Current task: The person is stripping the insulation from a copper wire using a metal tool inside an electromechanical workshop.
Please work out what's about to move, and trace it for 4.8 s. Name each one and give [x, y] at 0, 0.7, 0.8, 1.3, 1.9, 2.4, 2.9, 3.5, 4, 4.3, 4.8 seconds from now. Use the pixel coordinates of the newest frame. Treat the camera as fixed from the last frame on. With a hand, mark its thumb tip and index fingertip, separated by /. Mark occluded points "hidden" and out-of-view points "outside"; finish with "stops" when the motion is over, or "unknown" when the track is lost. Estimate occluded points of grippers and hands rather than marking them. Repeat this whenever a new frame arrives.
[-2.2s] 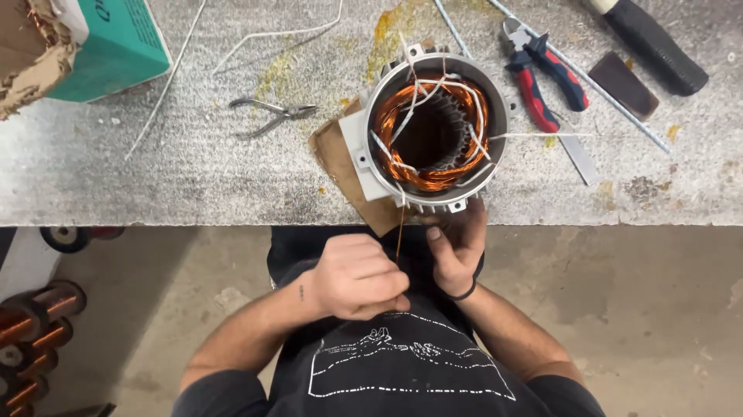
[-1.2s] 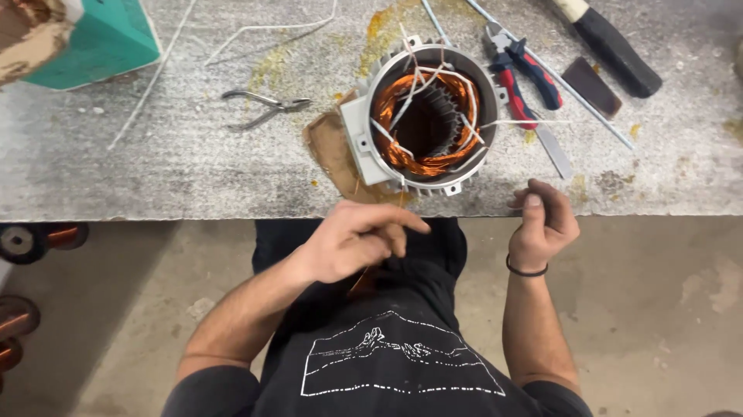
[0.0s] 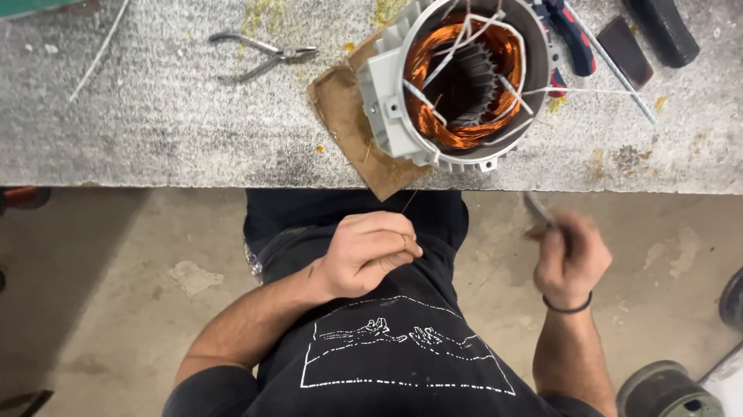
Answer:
flat metal knife blade: [542, 213] [405, 218] [427, 181] [443, 177] [461, 195] [450, 227] [428, 211] [465, 162] [488, 161] [465, 190] [462, 198]
copper lead wire: [411, 199] [416, 188] [412, 200] [422, 195] [406, 192] [426, 186] [408, 180] [404, 191] [404, 190] stops
left hand: [417, 261]/[413, 252] [416, 267]/[414, 257] [420, 271]/[415, 259] [405, 262]/[396, 250] [395, 263]/[389, 257] [421, 269]/[415, 263] [366, 240]/[379, 254] [358, 237]/[366, 257] [358, 238]/[359, 260] [369, 250]/[366, 265] [393, 261]/[383, 258]
right hand: [555, 217]/[557, 206] [475, 217]/[444, 201] [492, 201]/[454, 186] [506, 203]/[473, 178] [499, 201]/[456, 171] [513, 217]/[464, 198] [470, 212]/[443, 186] [483, 192]/[457, 171] [488, 200]/[465, 179] [467, 210]/[452, 190] [481, 213]/[452, 183]

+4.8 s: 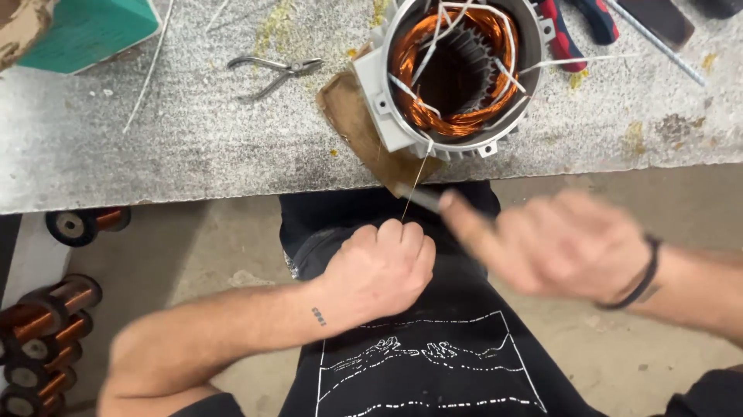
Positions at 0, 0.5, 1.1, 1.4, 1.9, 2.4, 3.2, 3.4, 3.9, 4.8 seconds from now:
flat metal knife blade: [432, 203] [440, 200] [468, 169] [486, 212] [429, 202] [452, 200] [476, 215] [446, 212] [449, 201] [453, 177]
copper lead wire: [414, 186] [424, 186] [422, 196] [418, 193] [416, 196] [420, 193] [432, 187] stops
left hand: [416, 261]/[404, 259] [416, 263]/[401, 263] [416, 279]/[396, 277] [370, 257]/[367, 278] [376, 250]/[366, 270] [373, 244]/[366, 265] [425, 224]/[409, 232] [431, 223]/[405, 237] [427, 221]/[400, 239] [424, 233]/[395, 248]
right hand: [493, 206]/[457, 179] [521, 209]/[473, 181] [515, 204]/[481, 186] [487, 215]/[491, 207] [455, 196]/[459, 198] [478, 208]/[484, 204] [475, 232]/[479, 205] [462, 221]/[455, 198] [472, 208]/[478, 195] [459, 203]/[469, 195]

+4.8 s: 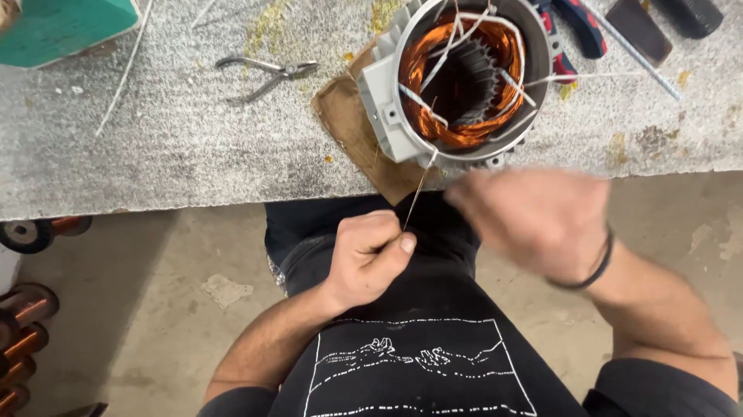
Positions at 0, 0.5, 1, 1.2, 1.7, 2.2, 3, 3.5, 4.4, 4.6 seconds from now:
flat metal knife blade: [441, 183] [451, 180] [440, 203] [423, 221] [406, 209] [445, 187] [417, 172] [396, 205] [419, 186] [415, 189]
copper lead wire: [417, 195] [414, 195] [419, 200] [418, 199] [412, 197] [409, 205] [386, 196] [381, 199] [390, 207] [386, 207]
left hand: [410, 238]/[381, 253] [411, 242]/[380, 257] [421, 250]/[400, 273] [410, 250]/[404, 275] [400, 251]/[392, 276] [395, 259]/[385, 285] [360, 243]/[354, 278] [364, 245]/[354, 278] [371, 260]/[360, 289] [368, 260]/[359, 289]
right hand: [447, 209]/[457, 201] [455, 205]/[468, 195] [453, 205]/[461, 196] [446, 213]/[453, 205] [430, 213]/[439, 208] [455, 197]/[467, 192] [417, 190]/[433, 158] [420, 210]/[418, 187] [439, 223]/[423, 202] [434, 224]/[415, 209]

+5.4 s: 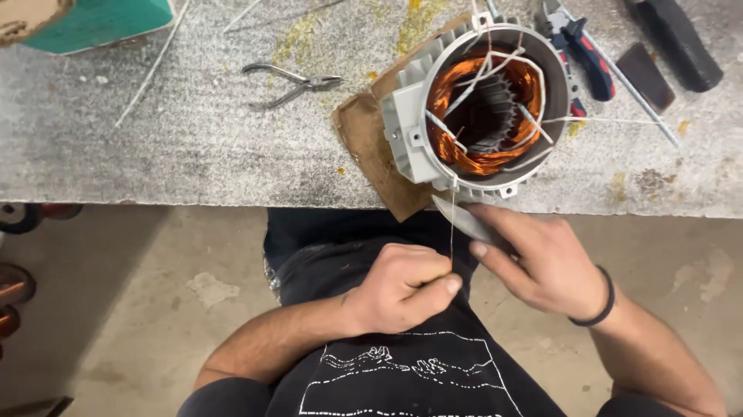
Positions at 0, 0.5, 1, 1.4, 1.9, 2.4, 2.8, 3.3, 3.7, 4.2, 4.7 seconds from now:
flat metal knife blade: [469, 224] [479, 215] [485, 217] [503, 208] [478, 200] [478, 201] [486, 190] [491, 199] [477, 238] [492, 241] [479, 239]
copper lead wire: [452, 227] [444, 216] [441, 220] [456, 221] [458, 238] [458, 238] [459, 237] [461, 232] [461, 233] [472, 239] [453, 230]
left hand: [453, 281]/[419, 288] [439, 274]/[404, 283] [434, 270]/[399, 279] [423, 279]/[409, 278] [421, 272]/[417, 282] [426, 279]/[417, 286] [426, 281]/[418, 287] [424, 282]/[416, 286] [423, 283]/[413, 285] [435, 294]/[418, 286] [422, 293]/[406, 290]
right hand: [475, 248]/[471, 210] [482, 229]/[492, 224] [493, 221]/[505, 224] [524, 230]/[522, 187] [517, 214]/[526, 196] [517, 211]/[540, 190] [524, 199]/[560, 201] [525, 200]/[563, 205] [518, 228]/[569, 241] [525, 234]/[540, 218] [513, 243]/[534, 233]

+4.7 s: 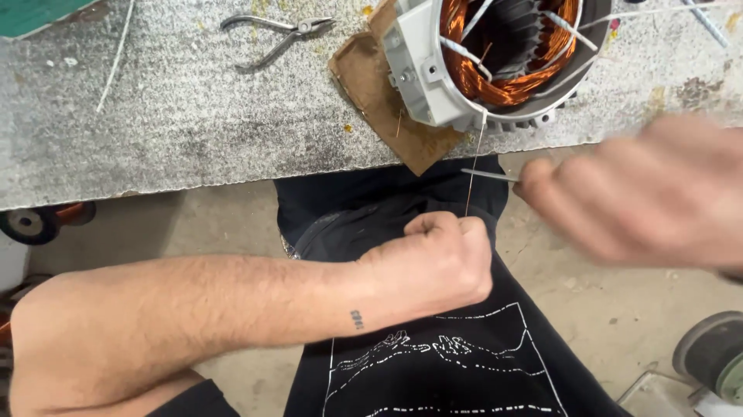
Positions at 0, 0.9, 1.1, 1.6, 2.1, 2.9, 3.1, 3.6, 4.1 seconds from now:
flat metal knife blade: [506, 178] [459, 175] [463, 156] [471, 141] [468, 165] [463, 194] [486, 147] [514, 186] hidden
copper lead wire: [474, 174] [435, 195] [436, 196] [437, 196] [436, 193] [430, 198] [443, 206] [444, 179] [462, 178]
left hand: [446, 246]/[428, 244] [431, 254]/[396, 264] [436, 253]/[404, 266] [441, 255]/[407, 270] [443, 259]/[413, 269] [445, 266]/[410, 276] [449, 272]/[417, 279] [405, 206]/[379, 206] [477, 218]/[489, 169]
right hand: [547, 178]/[573, 164] [479, 192]/[478, 180] [484, 170]/[485, 169] [496, 157]/[498, 160] [488, 181]/[489, 172] [484, 208]/[496, 197] [501, 177]/[510, 173] [516, 188]/[523, 182] [485, 172]/[483, 158]

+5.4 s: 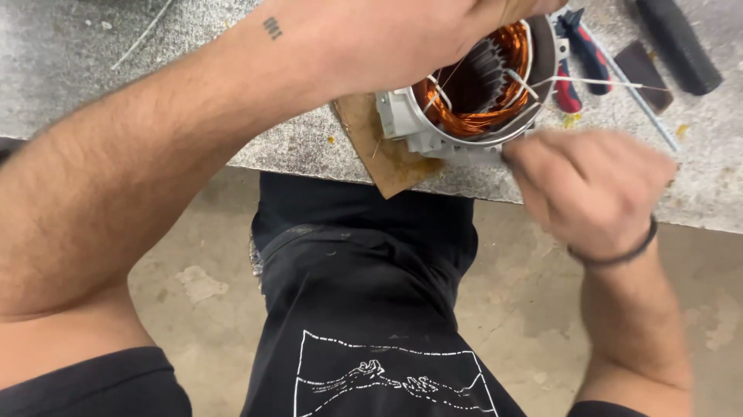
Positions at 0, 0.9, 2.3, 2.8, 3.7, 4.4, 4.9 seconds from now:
flat metal knife blade: [511, 154] [475, 100] [520, 75] [466, 133] [452, 232] [440, 223] [440, 233]
copper lead wire: hidden hidden [433, 80] [423, 113] [435, 197] [426, 200] [428, 207]
left hand: [531, 6]/outside [532, 47]/[487, 52] [450, 50]/[419, 61] [440, 68]/[398, 88] [414, 339]/[421, 286] [436, 313]/[417, 290] [437, 329]/[418, 297]
right hand: [509, 138]/[520, 143] [512, 76]/[514, 89] [539, 93]/[561, 69] [482, 169]/[469, 101] [449, 240]/[443, 214] [461, 233]/[476, 233] [464, 232]/[488, 241]

